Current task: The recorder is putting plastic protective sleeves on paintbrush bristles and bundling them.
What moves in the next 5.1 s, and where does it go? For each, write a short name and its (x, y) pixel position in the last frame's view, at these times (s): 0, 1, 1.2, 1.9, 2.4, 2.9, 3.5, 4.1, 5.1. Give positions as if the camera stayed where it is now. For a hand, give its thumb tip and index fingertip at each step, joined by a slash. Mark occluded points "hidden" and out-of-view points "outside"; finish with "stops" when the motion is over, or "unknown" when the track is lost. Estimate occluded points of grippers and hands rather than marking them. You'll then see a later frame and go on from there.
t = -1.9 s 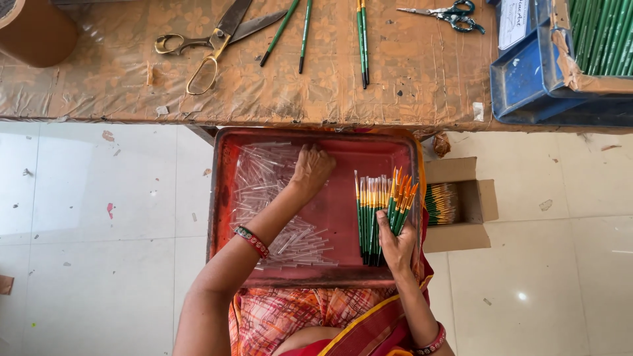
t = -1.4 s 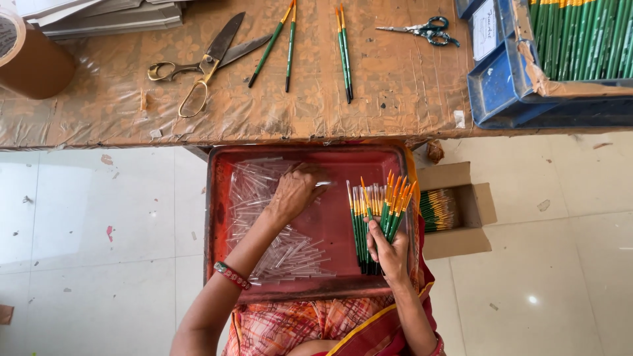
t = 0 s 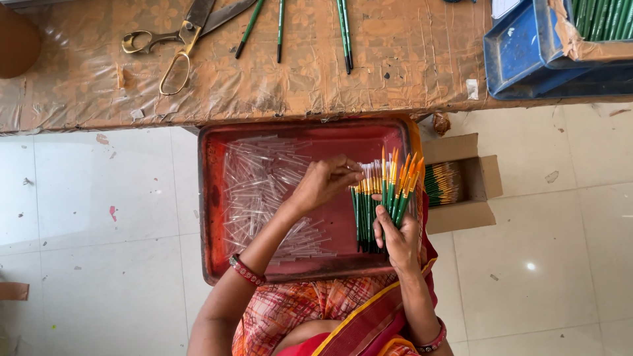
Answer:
bunch of green paintbrushes: (398, 196) (400, 199) (397, 202) (384, 206) (392, 200) (386, 199) (395, 211) (385, 205) (401, 211)
left hand: (354, 176)/(354, 169) (348, 185)/(348, 165) (354, 175)/(354, 170) (349, 171)/(344, 172) (300, 168)/(304, 168) (305, 168)/(308, 165) (338, 159)/(349, 152) (358, 171)/(358, 165) (364, 171)/(374, 174)
right hand: (380, 208)/(373, 199) (384, 207)/(379, 200) (378, 213)/(370, 202) (367, 213)/(364, 212) (374, 208)/(377, 200) (366, 212)/(363, 204) (371, 219)/(363, 219) (374, 211)/(373, 215) (379, 218)/(371, 213)

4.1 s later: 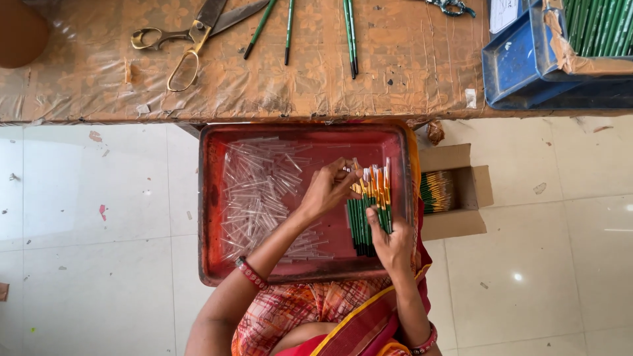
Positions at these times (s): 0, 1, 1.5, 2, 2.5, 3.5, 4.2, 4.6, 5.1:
bunch of green paintbrushes: (383, 208) (400, 213) (406, 193) (395, 213) (382, 206) (364, 203) (387, 206) (390, 214) (396, 196)
left hand: (359, 172)/(358, 167) (366, 172)/(375, 176) (337, 205)/(339, 209) (351, 157)/(361, 154) (364, 182)/(358, 183) (296, 161)/(300, 160) (338, 163)/(343, 156) (344, 159)/(355, 160) (352, 181)/(347, 173)
right hand: (372, 213)/(371, 217) (378, 220)/(371, 214) (395, 202)/(397, 200) (375, 221)/(367, 216) (368, 214)/(366, 210) (362, 211)/(354, 205) (369, 213)/(358, 213) (368, 220)/(359, 218) (385, 203)/(380, 198)

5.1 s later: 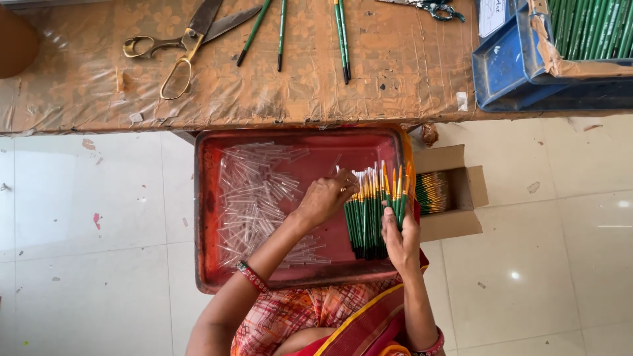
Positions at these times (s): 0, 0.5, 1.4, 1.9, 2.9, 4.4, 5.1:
bunch of green paintbrushes: (398, 203) (396, 221) (392, 203) (396, 211) (410, 200) (384, 199) (381, 215)
left hand: (355, 187)/(350, 180) (346, 144)/(355, 142) (328, 166)/(327, 166) (356, 172)/(365, 166) (365, 188)/(360, 184) (302, 153)/(303, 151) (344, 161)/(357, 161)
right hand: (387, 210)/(382, 205) (374, 230)/(369, 227) (387, 212)/(379, 200) (379, 220)/(371, 215) (404, 209)/(391, 199) (374, 206)/(383, 198) (370, 226)/(359, 222)

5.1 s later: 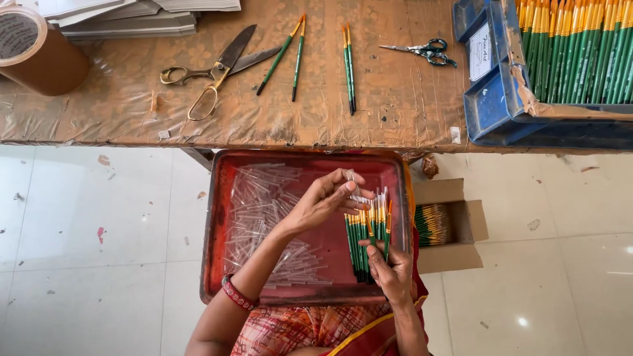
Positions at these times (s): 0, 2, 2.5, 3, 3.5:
bunch of green paintbrushes: (383, 237) (368, 217) (371, 216) (386, 230) (380, 230)
right hand: (372, 248)/(362, 244) (360, 225)/(360, 216) (368, 228)/(361, 218) (392, 239)/(375, 235) (385, 243)/(376, 241)

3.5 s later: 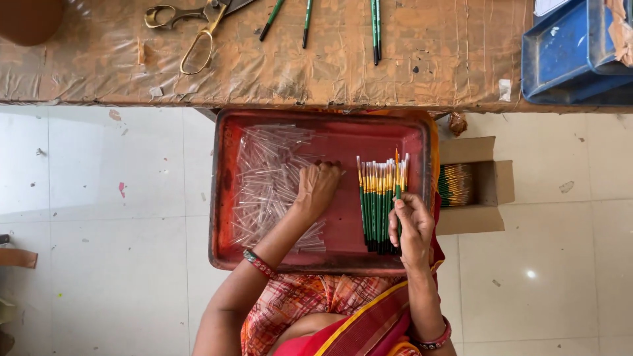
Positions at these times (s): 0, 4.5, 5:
thick bunch of green paintbrushes: hidden outside (486, 20)
right hand: (401, 204)/(391, 201) outside (432, 59)/(439, 84)

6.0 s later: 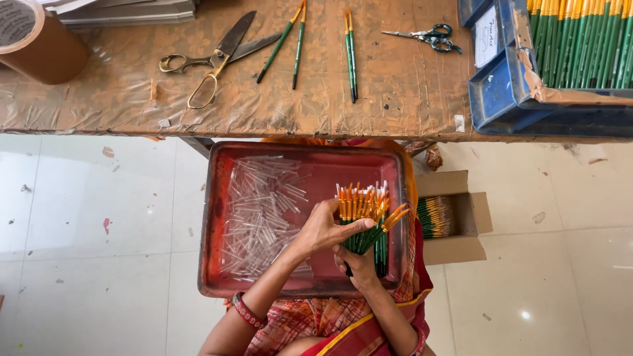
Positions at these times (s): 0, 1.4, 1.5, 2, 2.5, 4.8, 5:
thick bunch of green paintbrushes: (362, 229) (368, 227) (369, 226) (369, 228) (367, 224) hidden (376, 197)
green paintbrush with orange bristles: hidden (355, 195) (350, 174) (341, 123) (329, 55) (309, 65) (309, 65)
left hand: (369, 224)/(360, 211) (350, 193)/(344, 194) (342, 167)/(343, 171) (335, 119)/(349, 127) (329, 19)/(319, 17) outside outside
right hand: (336, 246)/(339, 237) (338, 238)/(344, 238) (336, 238)/(342, 240) (340, 247)/(346, 248) (340, 241)/(345, 239) unknown

